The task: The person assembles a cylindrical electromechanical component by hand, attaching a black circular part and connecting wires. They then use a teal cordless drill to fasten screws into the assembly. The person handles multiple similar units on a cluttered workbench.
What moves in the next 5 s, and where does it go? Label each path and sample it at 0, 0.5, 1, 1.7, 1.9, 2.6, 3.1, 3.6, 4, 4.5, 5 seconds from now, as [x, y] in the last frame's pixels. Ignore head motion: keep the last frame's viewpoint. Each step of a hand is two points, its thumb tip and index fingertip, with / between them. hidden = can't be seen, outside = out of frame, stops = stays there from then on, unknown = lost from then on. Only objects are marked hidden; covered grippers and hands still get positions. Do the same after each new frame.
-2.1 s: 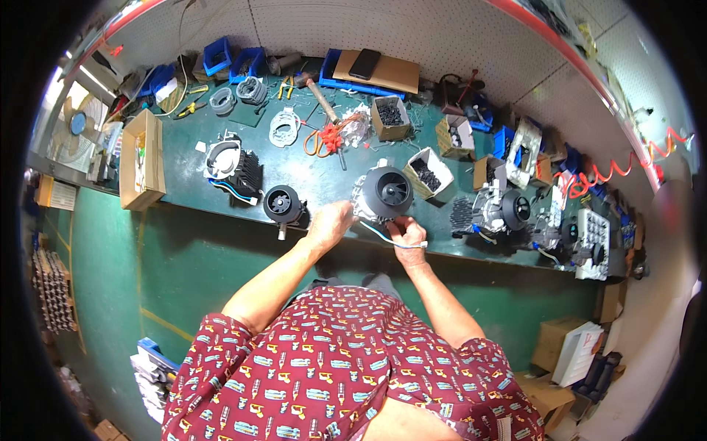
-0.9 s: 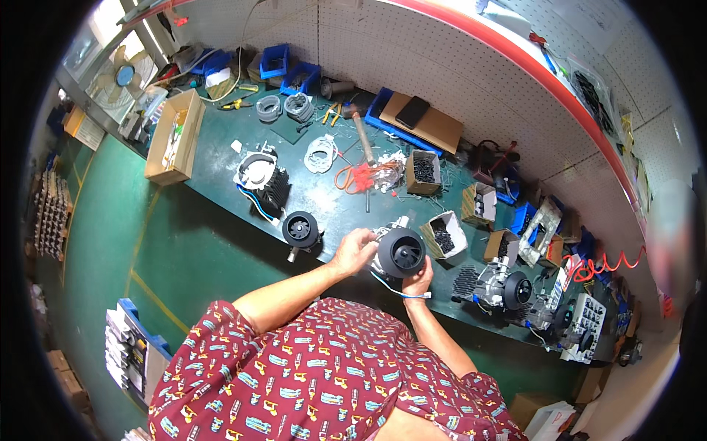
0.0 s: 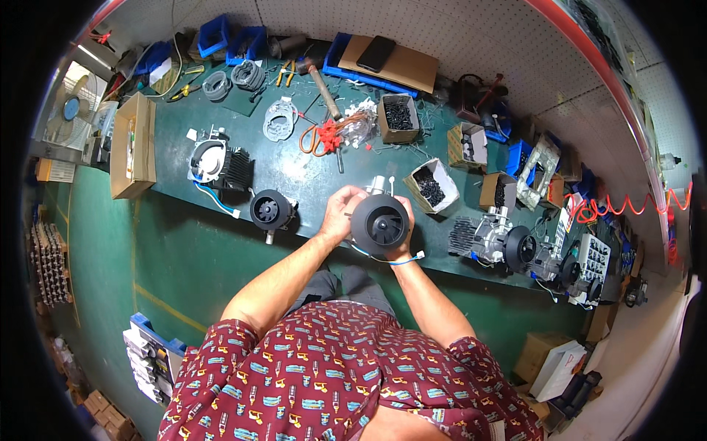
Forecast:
black fan on metal housing: [272, 211] [272, 211] [272, 211] [278, 206] [282, 208] [187, 284] [154, 213] [192, 162] [201, 157] [207, 155] [214, 159]
left hand: [362, 194]/[366, 199] [336, 230]/[335, 218] [346, 238]/[341, 229] [283, 208]/[296, 223] [287, 210]/[290, 214] [167, 295]/[172, 278] [129, 227]/[154, 205] [171, 159]/[184, 150] [182, 148]/[194, 143] [188, 144]/[199, 142] [196, 181]/[199, 176]
right hand: [388, 203]/[389, 202] [390, 244]/[394, 240] [386, 242]/[392, 241] [384, 278]/[385, 272] [367, 273]/[368, 266] [224, 262]/[222, 247] [188, 213]/[196, 184] [232, 176]/[252, 138] [238, 172]/[260, 138] [240, 174]/[262, 145] [233, 189]/[240, 184]

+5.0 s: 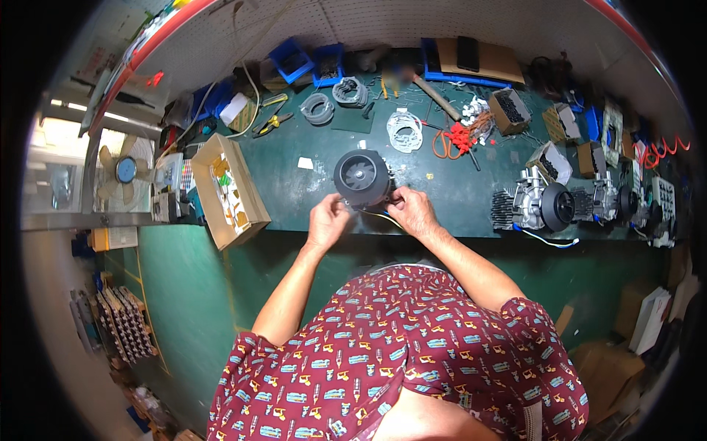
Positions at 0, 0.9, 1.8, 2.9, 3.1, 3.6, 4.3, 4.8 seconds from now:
black fan on metal housing: [362, 180] [378, 174] [383, 173] [373, 178] [370, 181] [367, 180] stops
left hand: [342, 207]/[343, 202] [359, 182]/[361, 175] [371, 163]/[369, 161] [343, 183]/[342, 173] [348, 207]/[344, 194] [352, 209]/[347, 205] [345, 206]/[343, 198] [353, 288]/[349, 289]
right hand: [391, 206]/[395, 200] [400, 173]/[401, 173] [399, 159]/[397, 154] [409, 177]/[408, 171] [406, 197]/[406, 191] [392, 206]/[398, 200] [402, 195]/[411, 193] [481, 338]/[483, 340]

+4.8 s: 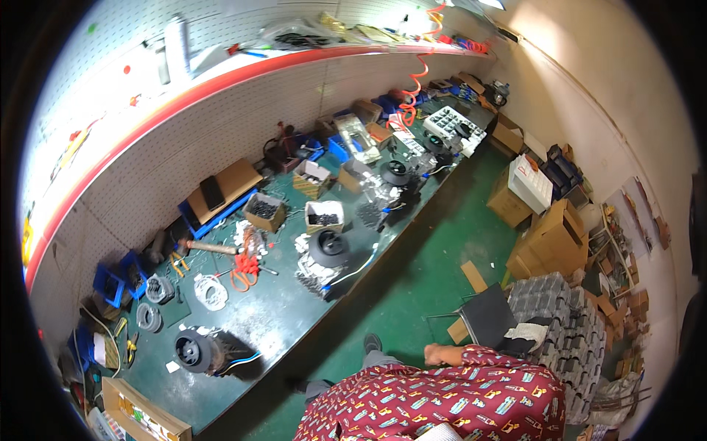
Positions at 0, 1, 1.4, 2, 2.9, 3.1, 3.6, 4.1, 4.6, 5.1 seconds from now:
teal cordless drill: hidden hidden [442, 138] [442, 138] [442, 140] [437, 147] [441, 130] [477, 100] [491, 101] [486, 131]
left hand: [300, 427]/[299, 430] [440, 259]/[435, 256] [469, 228]/[466, 227] [456, 208]/[451, 208] [440, 219]/[434, 223] [459, 232]/[454, 238] [468, 220]/[468, 222] [468, 147]/[469, 154] [488, 107]/[478, 103] [486, 141]/[484, 140]
right hand: [424, 362]/[428, 361] [455, 344]/[457, 347] [469, 325]/[467, 329] [504, 257]/[503, 260] [447, 158]/[443, 148] [443, 162]/[438, 155] [444, 147]/[439, 143] [475, 120]/[473, 112] [491, 117]/[485, 107] [466, 113]/[468, 116]

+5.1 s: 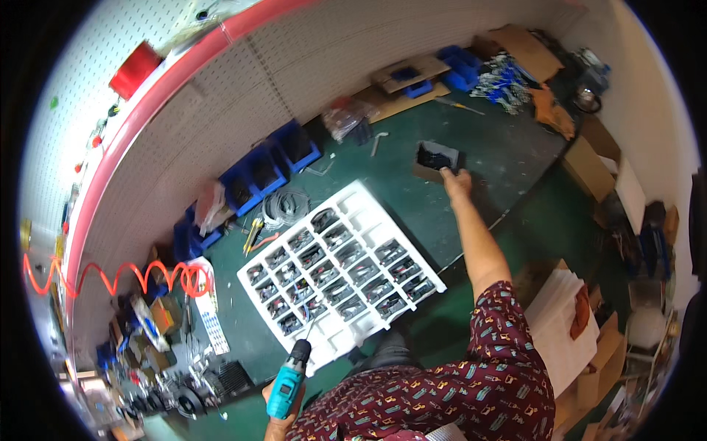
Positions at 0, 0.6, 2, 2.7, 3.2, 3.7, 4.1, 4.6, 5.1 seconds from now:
teal cordless drill: [287, 384] [306, 411] outside outside [176, 430] [181, 421] [184, 426] [184, 430] [158, 417]
small cardboard box of black screws: [436, 162] [447, 163] [238, 328] stops
small black screws: hidden hidden hidden [238, 306] [214, 334] [202, 354] [203, 359] [200, 361] [202, 373]
left hand: [300, 386]/[296, 384] [324, 412]/[313, 404] outside outside/[204, 439] [196, 429]/[189, 419] [203, 423]/[196, 411] [205, 427]/[198, 415] [205, 430]/[198, 418] [175, 427]/[169, 416]
right hand: [433, 168]/[446, 170] [460, 173]/[456, 175] [246, 302]/[246, 298] [238, 309]/[237, 304] [214, 332]/[212, 329] [203, 355]/[202, 350] [203, 358]/[202, 352] [201, 361]/[201, 356] [201, 369]/[202, 366]

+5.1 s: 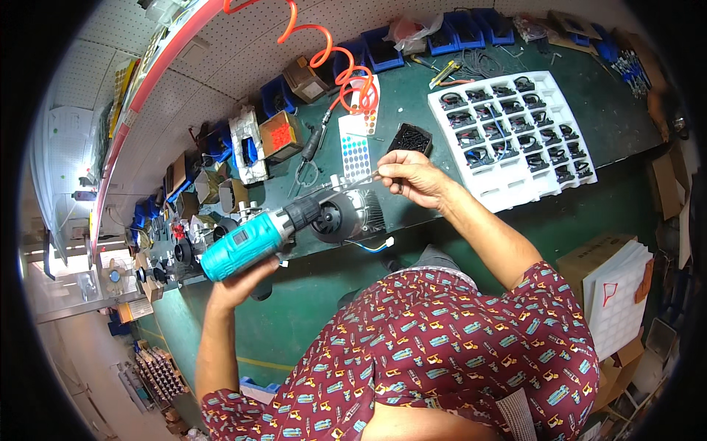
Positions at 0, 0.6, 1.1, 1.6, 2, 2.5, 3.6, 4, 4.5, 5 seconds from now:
teal cordless drill: [252, 243] [268, 194] [284, 186] [287, 186] [293, 185] [223, 257] [251, 297] [264, 299] [249, 284] [268, 230]
small black screws: [377, 174] [347, 190] hidden hidden hidden hidden [341, 248] [338, 237] [342, 246] hidden
left hand: [275, 266]/[272, 244] [276, 227]/[287, 196] [286, 218]/[296, 190] [289, 217]/[297, 192] [298, 220]/[309, 188] [245, 277]/[238, 256] [267, 312]/[266, 297] [274, 308]/[270, 295] [261, 299]/[258, 287] [263, 261]/[275, 237]
right hand: [382, 166]/[380, 165] [363, 198]/[348, 191] [358, 210]/[351, 192] [355, 209]/[348, 193] [356, 210]/[351, 193] [409, 219]/[405, 215] [345, 244]/[342, 243] [341, 232]/[336, 237] [345, 240]/[344, 239] [376, 224]/[382, 221]

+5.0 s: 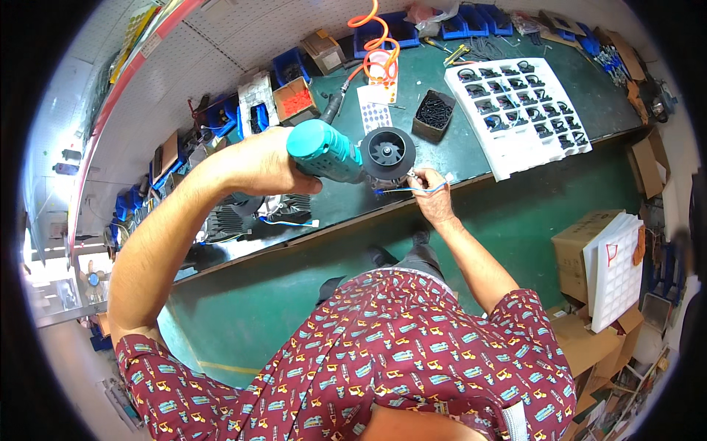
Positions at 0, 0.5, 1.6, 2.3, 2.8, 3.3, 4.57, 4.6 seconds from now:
teal cordless drill: [326, 152] [340, 156] [287, 211] [319, 203] [314, 182] [364, 140] [396, 153] [397, 153]
small black screws: hidden hidden [429, 169] [422, 171] [426, 175] [409, 173] hidden hidden
left hand: [315, 191]/[332, 164] [326, 195]/[336, 170] [302, 246]/[301, 222] [343, 229]/[337, 210] [341, 213]/[335, 206] [371, 183]/[383, 149] [374, 178]/[369, 156] [374, 177]/[369, 156]
right hand: [411, 181]/[417, 177] [412, 180]/[416, 177] [435, 170]/[429, 163] [428, 172]/[422, 165] [433, 177]/[426, 171] [418, 179]/[409, 172] [385, 194]/[407, 156] [385, 194]/[407, 156]

